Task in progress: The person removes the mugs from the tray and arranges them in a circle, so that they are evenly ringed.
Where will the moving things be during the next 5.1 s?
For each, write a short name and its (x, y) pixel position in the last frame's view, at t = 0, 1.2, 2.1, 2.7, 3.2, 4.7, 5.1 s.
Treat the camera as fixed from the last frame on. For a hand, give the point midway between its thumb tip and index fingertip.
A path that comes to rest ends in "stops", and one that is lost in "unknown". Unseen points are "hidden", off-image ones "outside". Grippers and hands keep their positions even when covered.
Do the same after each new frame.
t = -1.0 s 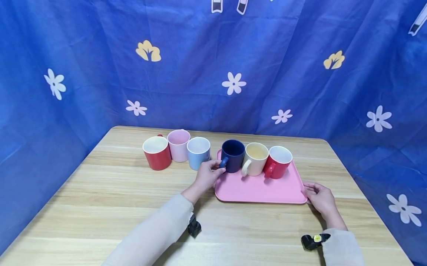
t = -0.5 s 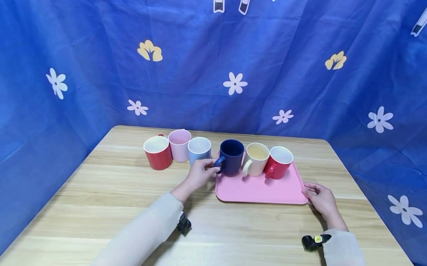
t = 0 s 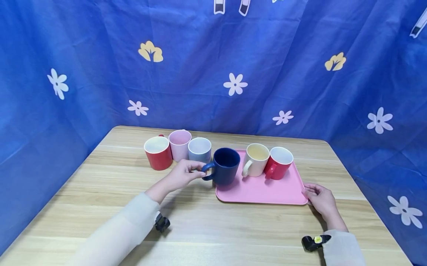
dark blue mug: (225, 166) (175, 178) (156, 175) stops
left hand: (196, 174) (141, 183) (120, 181) (118, 180) (117, 179) (119, 151) (145, 144)

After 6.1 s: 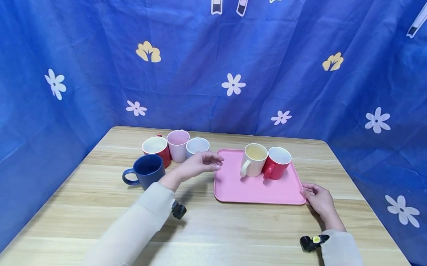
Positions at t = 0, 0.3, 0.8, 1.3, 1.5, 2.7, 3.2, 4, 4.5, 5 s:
cream mug: (254, 160) (254, 160) (254, 160) (254, 160) (255, 160) (240, 167) (225, 174) (196, 184) (180, 188) (171, 189)
left hand: (210, 164) (222, 171) (233, 173) (236, 171) (236, 171) (215, 178) (196, 185) (163, 196) (145, 201) (137, 202)

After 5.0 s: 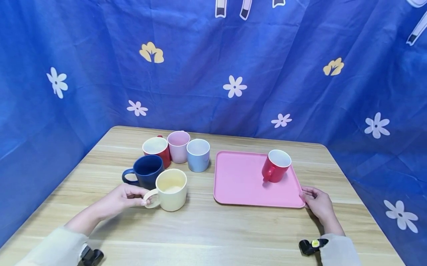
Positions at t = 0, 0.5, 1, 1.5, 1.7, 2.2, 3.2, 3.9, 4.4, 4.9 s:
left hand: (137, 202) (134, 201) (135, 200) (133, 198) (128, 192) (123, 165) (195, 144) (233, 164) (245, 171) (259, 173)

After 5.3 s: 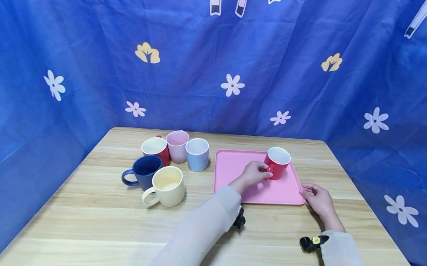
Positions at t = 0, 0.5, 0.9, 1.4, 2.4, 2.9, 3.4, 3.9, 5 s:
red mug with white inside: (277, 163) (275, 164) (269, 167) (255, 165) (223, 169) (208, 172) (201, 175) (196, 175) (195, 174)
left hand: (261, 174) (258, 174) (251, 177) (239, 177) (208, 183) (196, 188) (192, 192) (189, 191) (186, 191)

